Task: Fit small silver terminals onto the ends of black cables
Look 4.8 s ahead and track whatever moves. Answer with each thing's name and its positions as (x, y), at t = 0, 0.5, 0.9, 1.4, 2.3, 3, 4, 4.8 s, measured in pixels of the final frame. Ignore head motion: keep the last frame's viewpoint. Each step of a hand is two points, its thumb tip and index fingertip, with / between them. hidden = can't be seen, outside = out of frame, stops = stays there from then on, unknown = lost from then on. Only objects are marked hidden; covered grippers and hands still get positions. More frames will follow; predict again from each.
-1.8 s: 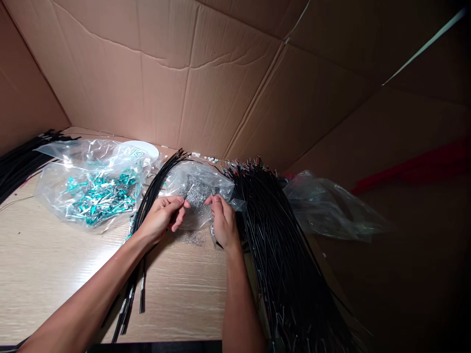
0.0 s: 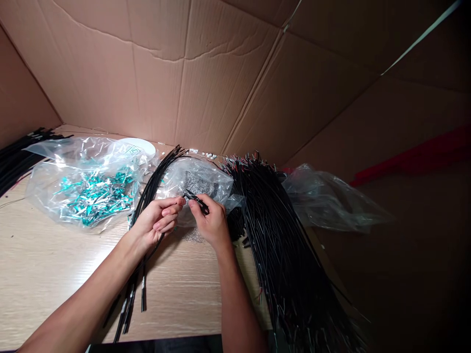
black thread snips: (197, 202) (201, 206) (205, 205) (201, 207) (200, 206) (202, 205) (209, 201) (216, 200)
single black cable: (177, 204) (181, 204) (180, 206) (181, 206) (106, 269) (108, 261) (104, 272) (70, 297)
left hand: (178, 201)/(172, 201) (182, 204)/(184, 204) (188, 198)/(190, 208) (193, 202)/(189, 215) (188, 208)/(186, 217) (183, 206)/(183, 210) (192, 206)/(189, 219) (194, 203)/(194, 218)
right hand: (191, 202)/(189, 203) (192, 200)/(189, 211) (197, 203)/(196, 206) (192, 206)/(189, 213) (193, 205)/(193, 212) (195, 203)/(195, 207) (196, 196)/(195, 200) (204, 195)/(202, 199)

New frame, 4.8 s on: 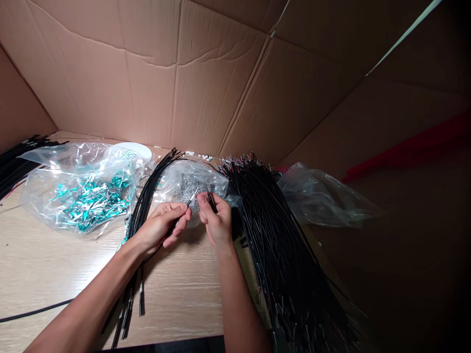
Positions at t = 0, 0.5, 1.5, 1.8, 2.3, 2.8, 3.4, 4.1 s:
black thread snips: (211, 201) (207, 201) (196, 205) (196, 206) (200, 204) (203, 206) (200, 207) (193, 204)
single black cable: (66, 303) (100, 279) (25, 336) (174, 208) (175, 208) (180, 208) (102, 276) (46, 320)
left hand: (190, 205)/(190, 220) (190, 207)/(187, 221) (181, 201)/(178, 213) (184, 202)/(180, 212) (184, 202)/(183, 212) (189, 204)/(188, 215) (184, 212)/(186, 203) (186, 201)/(184, 216)
right hand: (199, 197)/(198, 200) (193, 198)/(196, 204) (188, 205)/(186, 208) (189, 203)/(187, 212) (193, 202)/(190, 211) (195, 201)/(192, 215) stops

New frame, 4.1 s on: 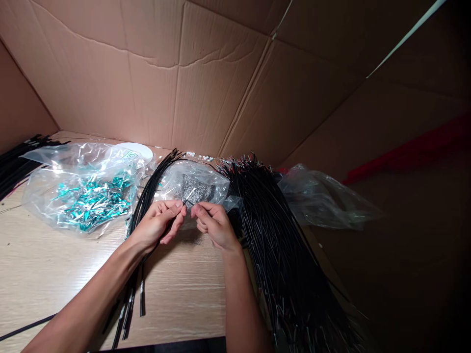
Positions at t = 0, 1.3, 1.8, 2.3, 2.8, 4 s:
black thread snips: (194, 205) (235, 192) (98, 196) (155, 196) (206, 196) (206, 201)
single black cable: (48, 320) (188, 210) (184, 209) (184, 207) stops
left hand: (187, 202)/(185, 217) (194, 213)/(189, 219) (190, 208)/(185, 215) stops
right hand: (196, 205)/(194, 216) (223, 189)/(223, 200) (112, 199)/(107, 189) unknown

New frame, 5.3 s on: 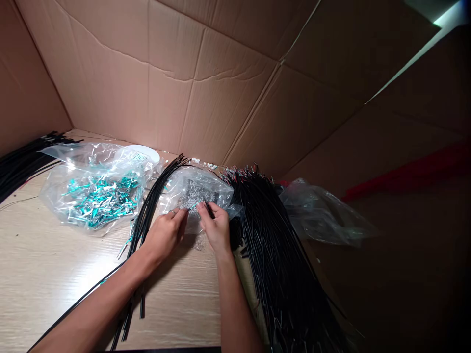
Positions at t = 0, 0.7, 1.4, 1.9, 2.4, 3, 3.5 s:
black thread snips: (209, 209) (212, 210) (118, 190) (205, 218) (213, 215) (285, 241) (233, 348)
single black cable: (103, 279) (186, 216) (184, 216) (183, 216) (183, 224) (175, 193) (191, 185)
left hand: (183, 217)/(187, 218) (197, 214)/(190, 228) unknown
right hand: (198, 204)/(199, 212) (196, 208)/(198, 212) (127, 198)/(123, 198) (189, 212)/(192, 214) (200, 209)/(201, 215) (283, 239)/(257, 233) (218, 341)/(212, 333)

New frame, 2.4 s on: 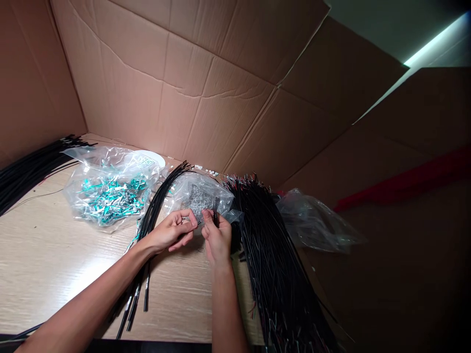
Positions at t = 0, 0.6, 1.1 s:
black thread snips: (216, 217) (280, 241) (233, 331)
single black cable: (188, 224) (188, 193) (205, 185)
left hand: (201, 222)/(195, 227) (195, 180)/(197, 190) (211, 174)/(222, 185)
right hand: (204, 211)/(204, 217) (278, 238)/(255, 233) (220, 324)/(214, 318)

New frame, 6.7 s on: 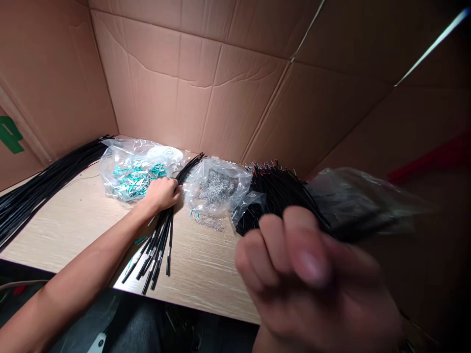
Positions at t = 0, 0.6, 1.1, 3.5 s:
black thread snips: (357, 229) (218, 195) hidden (251, 343)
right hand: (301, 204)/(275, 242) (213, 188)/(206, 198) unknown

